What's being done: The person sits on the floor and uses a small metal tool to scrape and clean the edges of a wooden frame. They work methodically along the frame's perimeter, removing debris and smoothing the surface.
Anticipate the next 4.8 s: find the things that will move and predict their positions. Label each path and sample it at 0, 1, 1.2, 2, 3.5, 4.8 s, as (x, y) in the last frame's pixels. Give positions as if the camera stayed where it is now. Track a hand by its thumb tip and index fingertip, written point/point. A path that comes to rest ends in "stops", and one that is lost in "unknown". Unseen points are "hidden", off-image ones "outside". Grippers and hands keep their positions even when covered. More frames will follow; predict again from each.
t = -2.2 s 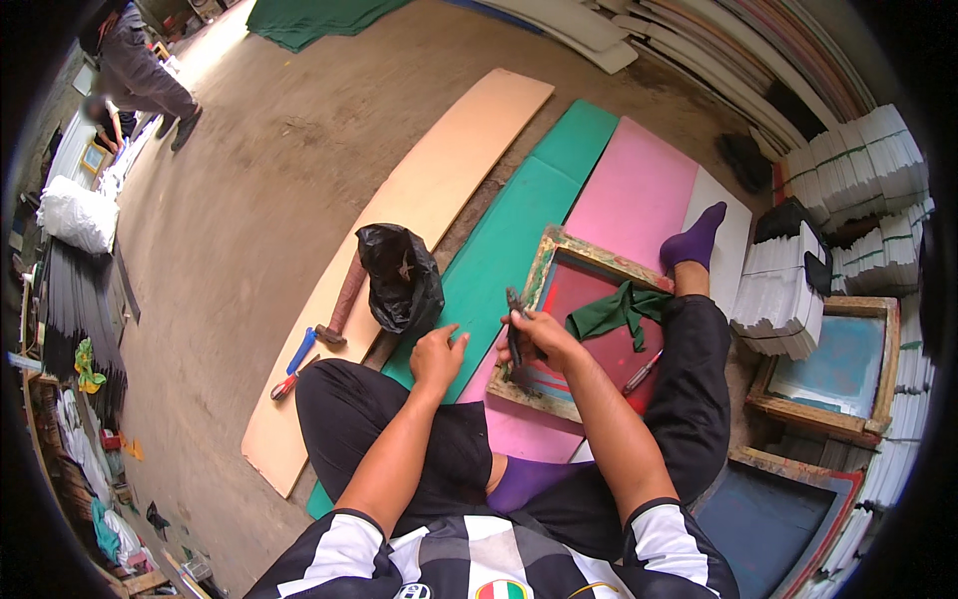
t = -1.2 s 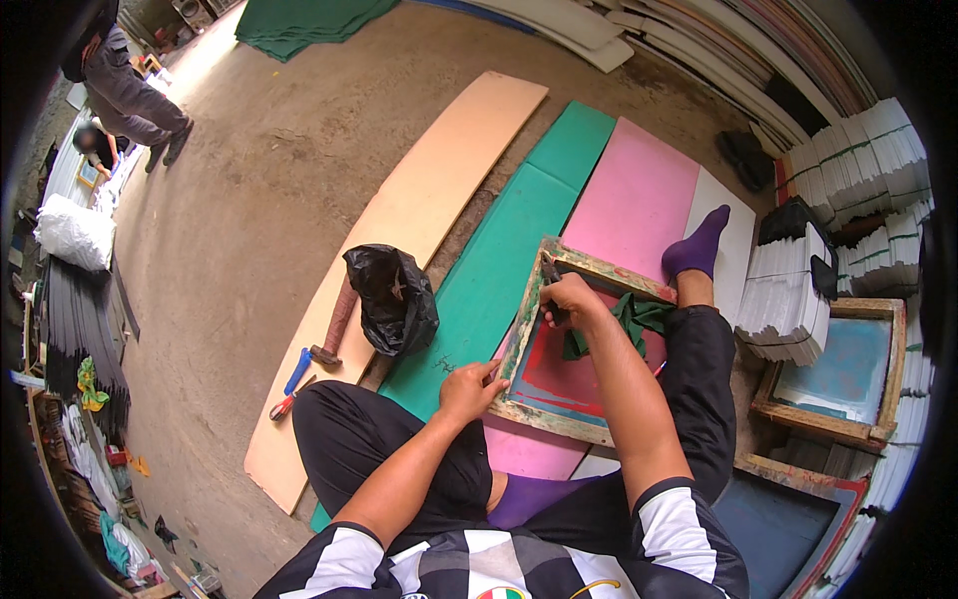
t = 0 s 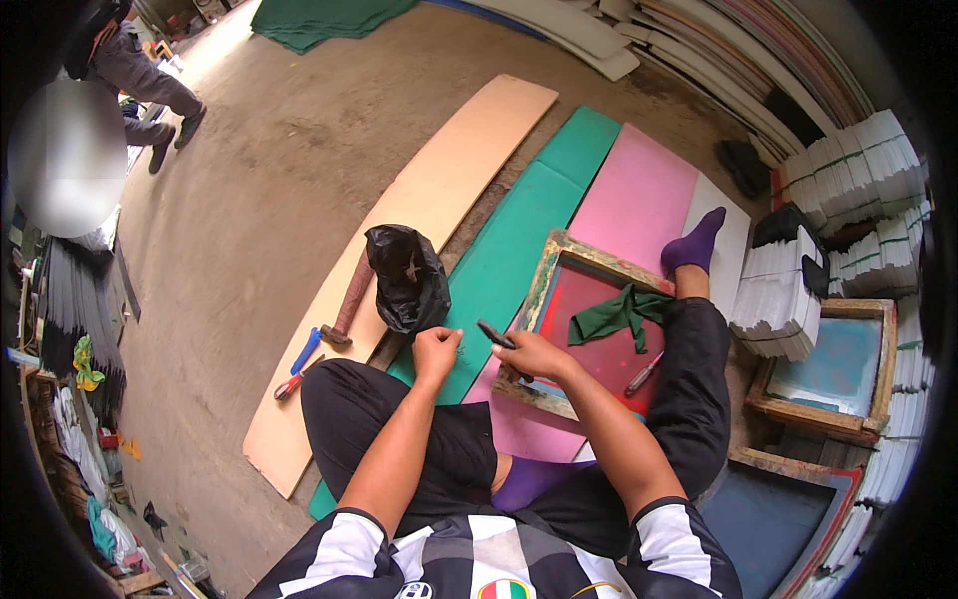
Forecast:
black-handled pliers: (500, 340) (551, 278) (558, 273) (530, 303) (563, 259) (495, 342)
left hand: (460, 331)/(456, 335) (515, 366)/(505, 352) (516, 365)/(506, 351) (493, 330)/(493, 330) (490, 347)/(476, 350) (474, 323)/(476, 325)
right hand: (494, 346)/(504, 353) (557, 256)/(541, 269) (549, 268)/(545, 275) (538, 321)/(536, 310) (556, 263)/(569, 275) (501, 363)/(503, 354)

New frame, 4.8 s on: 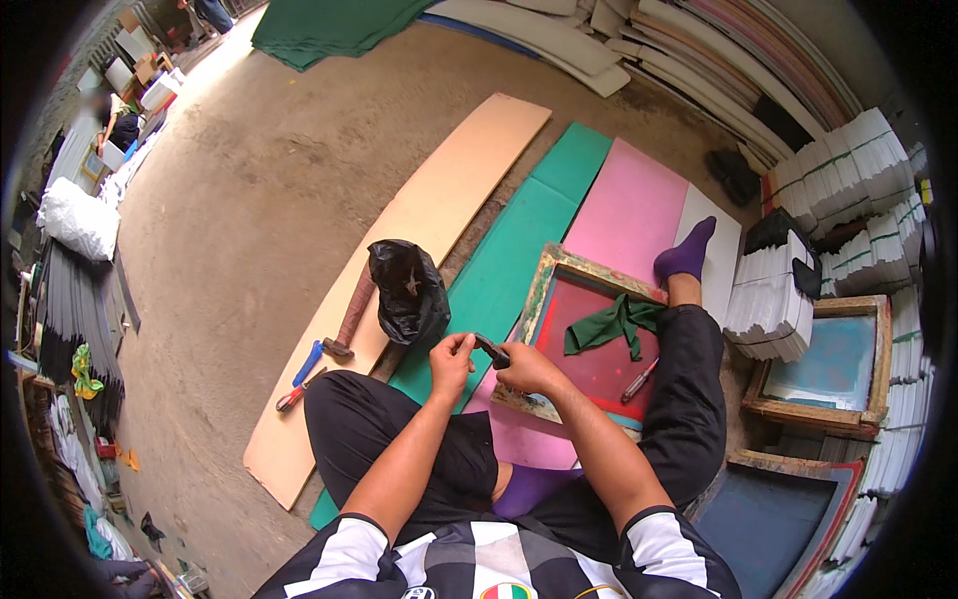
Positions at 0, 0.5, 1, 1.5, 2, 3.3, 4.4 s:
black-handled pliers: (493, 353) (529, 325) (551, 289) (558, 284) (560, 277) (491, 378) (602, 385)
wooden screen frame with red mesh: (590, 338) (590, 338) (590, 338) (590, 338) (586, 339) (587, 347) (609, 357)
left hand: (472, 335)/(474, 338) (459, 348)/(447, 353) (493, 363)/(479, 363) (491, 361)/(480, 364) (503, 366)/(495, 363) (458, 335)/(462, 337) (513, 362)/(497, 332)
right hand: (499, 374)/(500, 365) (522, 314)/(521, 324) (551, 266)/(544, 282) (558, 262)/(548, 278) (556, 286)/(560, 290) (474, 378)/(474, 387) (581, 394)/(606, 389)

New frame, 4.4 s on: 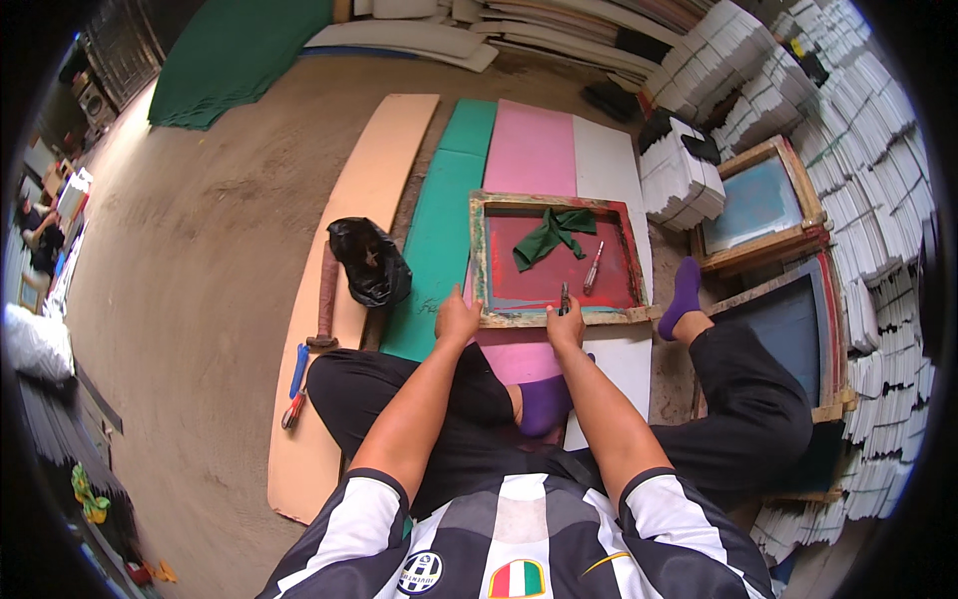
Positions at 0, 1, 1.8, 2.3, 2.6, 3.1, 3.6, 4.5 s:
black-handled pliers: (564, 302) (589, 264) (613, 272) (540, 263) (553, 286) stops
wooden screen frame with red mesh: (558, 259) (533, 232) (554, 248) (559, 243) (558, 242) (559, 244) (564, 259) (561, 270)
small screwdriver with clear red handle: (593, 268) (593, 268) (593, 268) (593, 268) (593, 268) (583, 208) (607, 255) (527, 290)
left hand: (480, 301)/(456, 283) (507, 300)/(487, 306) (481, 301)/(463, 298) (491, 312)/(472, 309) (491, 316)/(471, 312) (492, 316)/(473, 301) (493, 319)/(475, 304) (484, 325)/(477, 319)
right hand: (549, 306)/(569, 296) (571, 274)/(599, 262) (605, 282)/(616, 279) (530, 274)/(552, 268) (547, 239)/(562, 228) (579, 225)/(589, 220) (601, 258)/(611, 254) (522, 293)/(529, 285)

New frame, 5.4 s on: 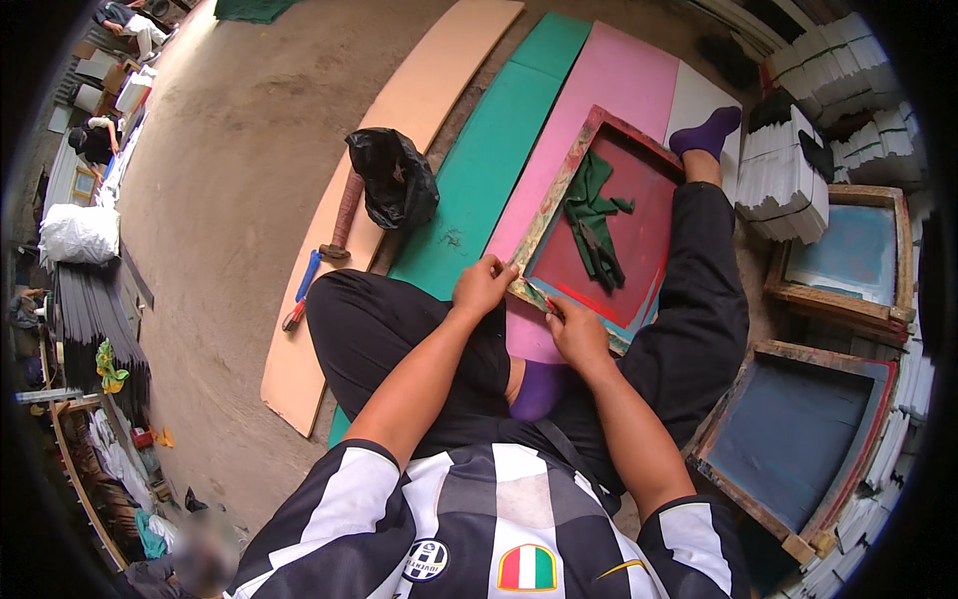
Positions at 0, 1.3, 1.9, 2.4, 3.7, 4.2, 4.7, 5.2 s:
small screwdriver with clear red handle: (549, 305) (537, 305) (535, 281) stops
left hand: (515, 267)/(498, 271) (505, 286)/(503, 274) (512, 273)/(510, 265) stops
right hand: (548, 316)/(553, 298) (541, 321)/(538, 300) (542, 301)/(539, 279) (539, 301)/(537, 279) (539, 294)/(539, 279) (539, 294)/(534, 278) (538, 293)/(537, 280) (546, 277)/(545, 254)

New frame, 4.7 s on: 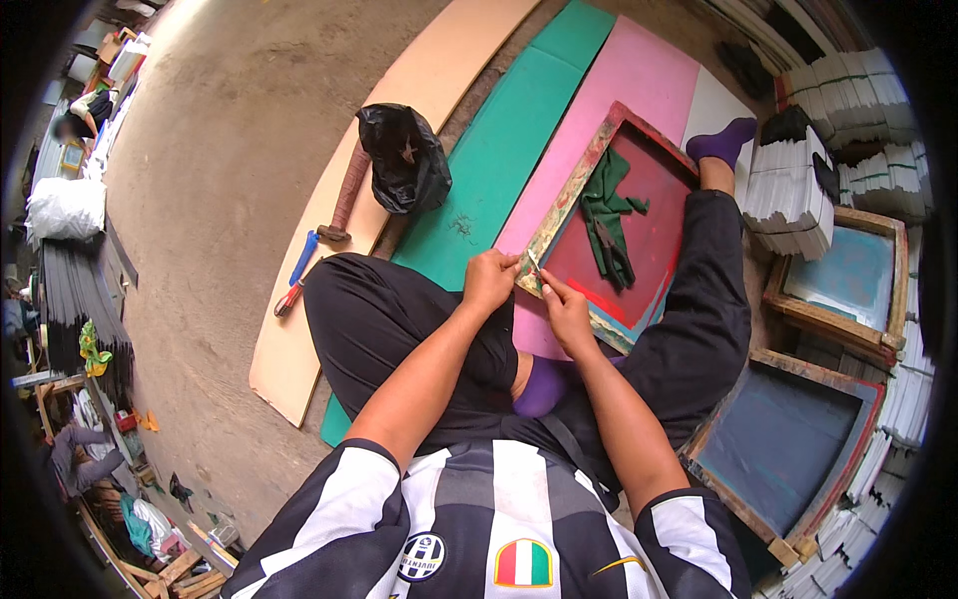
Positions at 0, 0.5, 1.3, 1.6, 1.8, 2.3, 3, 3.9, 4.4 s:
right hand: (546, 286)/(544, 273) (557, 272)/(557, 248) (549, 289)/(548, 272) (547, 292)/(545, 275) (549, 287)/(544, 268) (549, 287)/(544, 276) (557, 285)/(552, 271) (548, 302)/(547, 283) (551, 300)/(547, 284)

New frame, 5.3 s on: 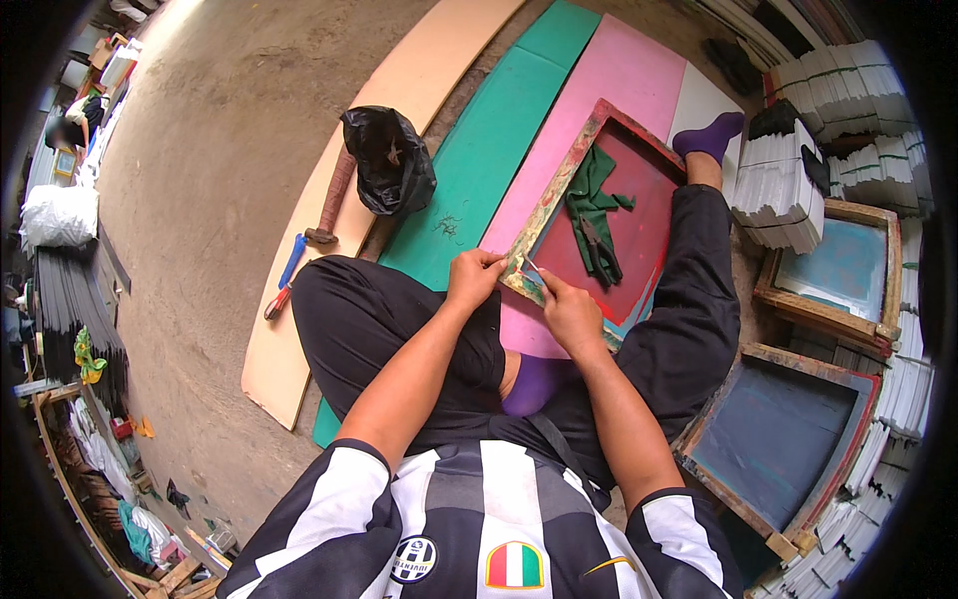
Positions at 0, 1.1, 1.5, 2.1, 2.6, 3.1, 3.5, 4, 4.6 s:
small screwdriver with clear red handle: (539, 273) (540, 261) (536, 261) (537, 263) (548, 254) (543, 256) (546, 257) (546, 244) (541, 248)
right hand: (545, 290)/(544, 275) (547, 274)/(544, 258) (538, 279)/(537, 263) (548, 267)/(532, 262) (557, 267)/(553, 253) (546, 275)/(543, 264) (557, 263)/(544, 254) (555, 257)/(551, 243) (549, 265)/(544, 250)

